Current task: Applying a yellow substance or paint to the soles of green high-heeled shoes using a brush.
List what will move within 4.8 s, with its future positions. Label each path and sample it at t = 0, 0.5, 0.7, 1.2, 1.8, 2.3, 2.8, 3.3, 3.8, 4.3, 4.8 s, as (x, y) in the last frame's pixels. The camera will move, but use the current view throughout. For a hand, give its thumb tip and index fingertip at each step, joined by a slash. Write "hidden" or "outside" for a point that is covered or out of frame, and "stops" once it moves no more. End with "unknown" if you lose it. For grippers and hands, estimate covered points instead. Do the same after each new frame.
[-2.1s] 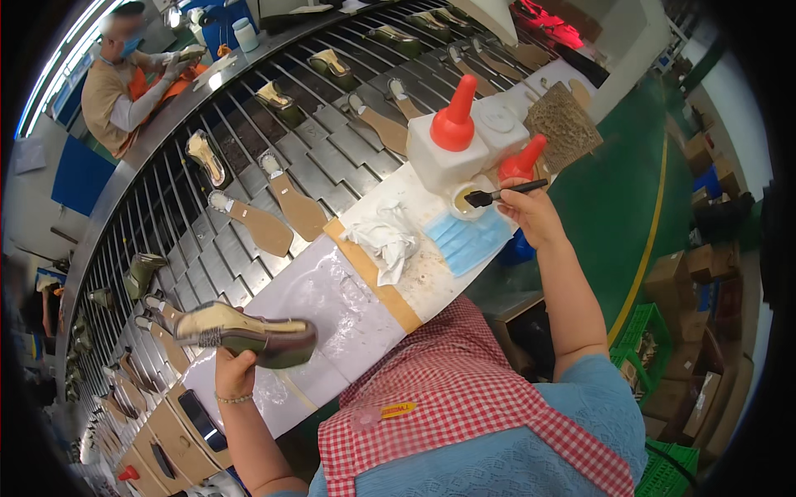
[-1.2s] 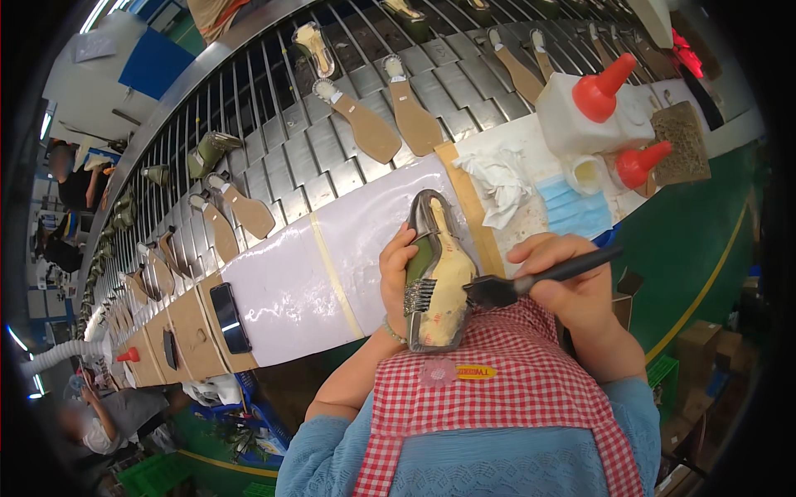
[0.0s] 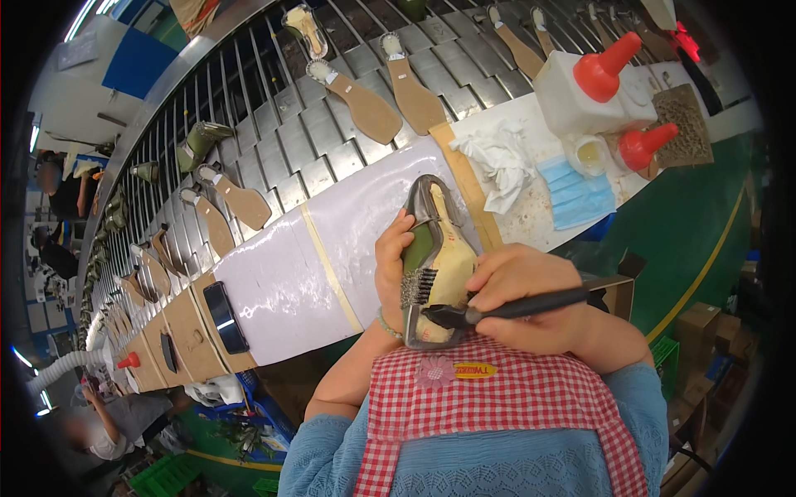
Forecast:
black glue brush: (504, 309) (526, 230) (507, 275) (504, 325) (546, 300) (604, 165) (621, 179) (634, 178) (479, 339) (467, 344) (462, 369)
green high-heeled shoe: (437, 263) (409, 264) (430, 274) (431, 285) (429, 284) (366, 270) (368, 271) (388, 267) (417, 282) (415, 291) (416, 290)
left hand: (451, 262)/(408, 233) (366, 286)/(423, 231) (390, 304)/(444, 250) (392, 317)/(450, 260) (396, 305)/(439, 262) (306, 279)/(387, 235) (304, 274)/(392, 238) (322, 253)/(411, 236) (361, 256)/(435, 255) (360, 262)/(434, 257) (351, 262)/(431, 263)
right hand: (491, 318)/(494, 298) (538, 227)/(529, 214) (493, 283)/(496, 255) (472, 332)/(483, 318) (531, 315)/(535, 290) (599, 172)/(605, 161) (624, 174)/(622, 170) (650, 187)/(639, 179) (466, 356)/(463, 337) (446, 352)/(451, 339) (443, 381)/(444, 366)

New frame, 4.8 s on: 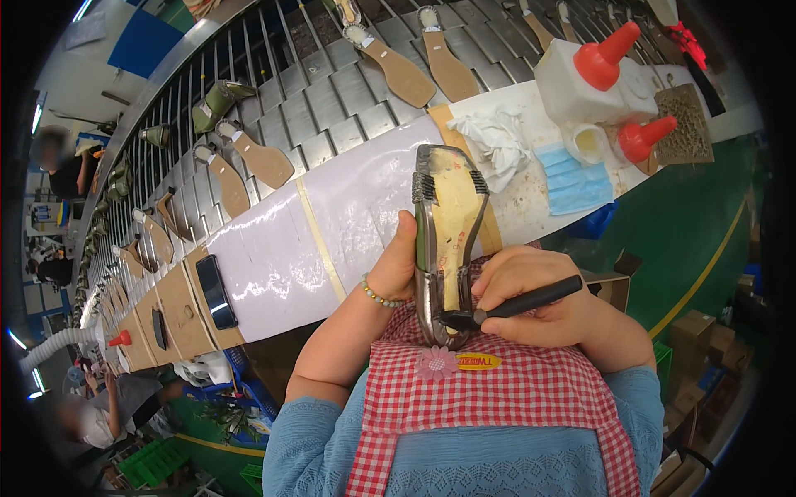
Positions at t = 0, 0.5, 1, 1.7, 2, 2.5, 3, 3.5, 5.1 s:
black glue brush: (510, 307) (545, 215) (463, 220) (453, 211) (446, 238) (435, 243) (489, 204) (518, 189) (515, 126)
green high-heeled shoe: (448, 242) (337, 234) (385, 275) (381, 278) (379, 281) (377, 281) (324, 233) (268, 217) (282, 27)
left hand: (386, 207)/(460, 220) (380, 258)/(338, 199) (408, 267)/(364, 260) (405, 267)/(359, 261) (402, 273)/(357, 266) (396, 275)/(356, 268) (296, 248)/(307, 211) (219, 193)/(280, 158) (269, 38)/(273, 33)
right hand: (489, 323)/(493, 303) (538, 229)/(538, 204) (449, 232)/(449, 217) (434, 223)/(438, 208) (430, 247)/(433, 235) (420, 257)/(422, 245) (467, 216)/(466, 206) (504, 191)/(503, 182) (498, 124)/(499, 123)

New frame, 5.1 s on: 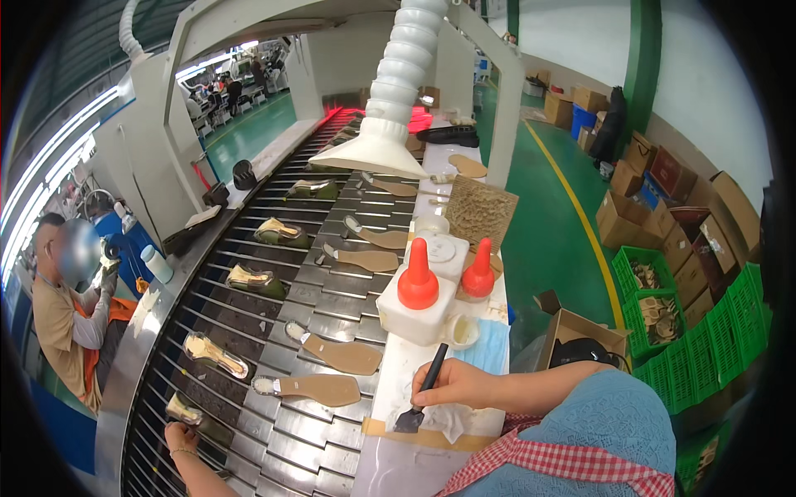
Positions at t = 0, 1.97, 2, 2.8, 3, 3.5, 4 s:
black glue brush: (425, 389) (447, 394) (448, 390) (465, 382) (506, 366) (544, 286) (511, 306)
green high-heeled shoe: (184, 410) (195, 390) stops
green high-heeled shoe: hidden (209, 468) (212, 466) (172, 479) outside outside outside
left hand: (183, 424)/(179, 415) (217, 482)/(178, 467) (215, 481)/(178, 467) (170, 475)/(151, 461) outside outside outside
right hand: (417, 400)/(416, 397) (455, 389)/(450, 379) (456, 385)/(450, 375) (454, 399)/(447, 392) (486, 387)/(478, 380) (526, 295)/(523, 286) (497, 316)/(495, 304)

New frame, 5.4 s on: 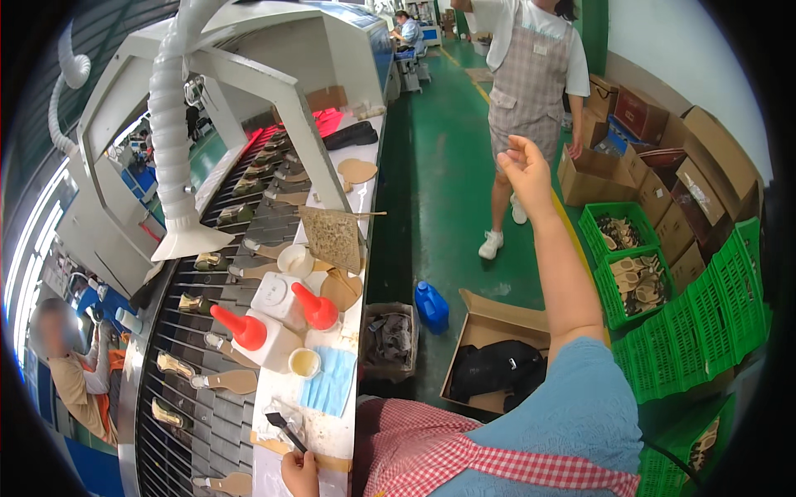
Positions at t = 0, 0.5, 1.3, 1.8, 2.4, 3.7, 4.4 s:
yellow lidded drink bottle: hidden hidden (423, 105) (390, 372) (378, 367) outside hidden
left hand: (310, 454)/(302, 456) (293, 453)/(291, 460) (249, 449)/(239, 443) (333, 347)/(291, 286) (332, 344)/(329, 318) outside unknown
right hand: (500, 155)/(510, 138) (498, 85)/(501, 82) (455, 139)/(411, 102) (392, 382)/(372, 276) (383, 389)/(365, 321) outside/(250, 489) outside

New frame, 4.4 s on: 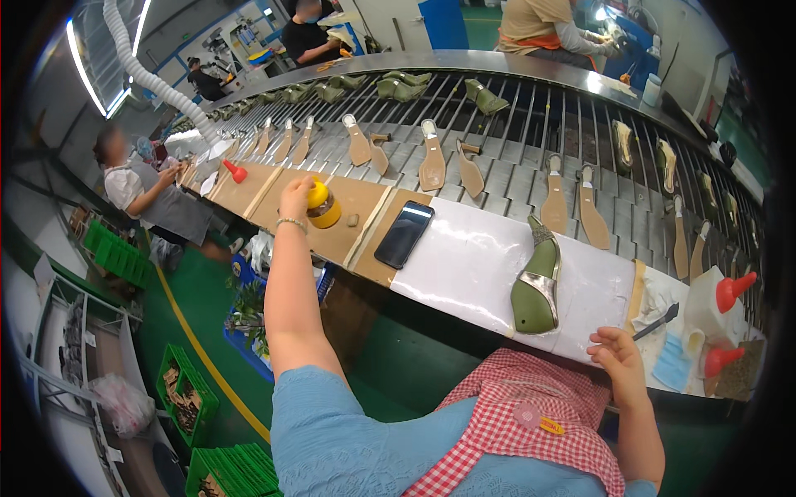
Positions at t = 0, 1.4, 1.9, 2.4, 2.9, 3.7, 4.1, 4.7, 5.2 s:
black glue brush: (657, 323) (664, 324) (719, 364) (708, 352) (699, 349) (713, 354) (668, 339) (659, 337) (656, 349)
green high-heeled shoe: (537, 281) (531, 281) (590, 233) (602, 263) (592, 278) (604, 324) (602, 329) stops
yellow lidded drink bottle: (321, 204) (335, 196) stops
left hand: (309, 176)/(313, 182) (539, 276)/(528, 262) (560, 216)/(560, 201) (606, 286)/(603, 245) (595, 302)/(598, 262) (602, 341)/(608, 286) (601, 346)/(609, 295) (597, 346)/(601, 299) (595, 342)/(603, 298)
right hand: (601, 350)/(601, 331) (653, 343)/(654, 335) (720, 362)/(723, 356) (701, 355)/(706, 352) (692, 353)/(697, 349) (717, 365)/(711, 357) (649, 350)/(654, 337) (640, 344)/(648, 332) (628, 357)/(641, 345)

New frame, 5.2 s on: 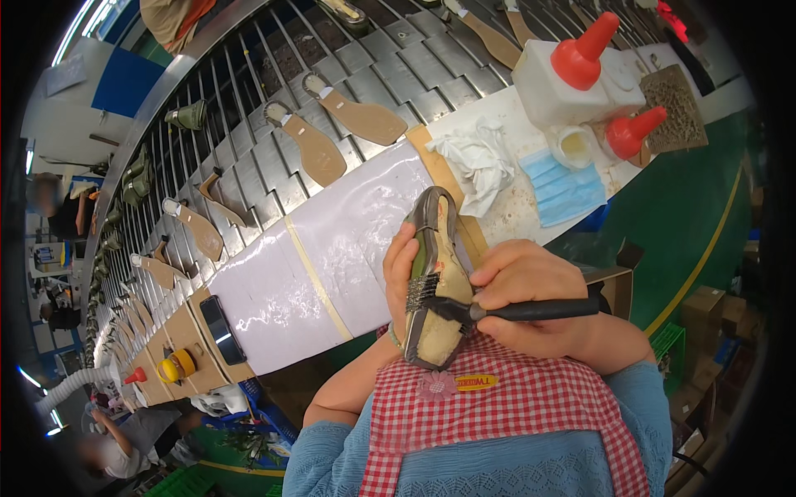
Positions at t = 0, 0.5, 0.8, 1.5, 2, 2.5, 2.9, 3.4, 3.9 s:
black glue brush: (512, 311) (535, 252) (501, 249) (508, 318) (517, 314) (596, 155) (602, 162) (592, 165) (547, 305)
green high-heeled shoe: (437, 280) (366, 250) (410, 278) (425, 294) (429, 294) (337, 270) (339, 279) (353, 275) (397, 281)
left hand: (453, 271)/(410, 241) (403, 283)/(384, 235) (423, 323)/(432, 257) (432, 345)/(448, 286) (430, 343)/(450, 286) (283, 274)/(346, 239) (286, 281)/(349, 248) (293, 261)/(365, 242) (369, 264)/(403, 243)
right hand: (483, 325)/(489, 306) (536, 268)/(527, 239) (490, 255)/(487, 233) (475, 331)/(479, 314) (491, 337)/(496, 310) (588, 161)/(596, 151) (593, 164)/(596, 156) (605, 159)/(594, 164) (539, 325)/(536, 295)

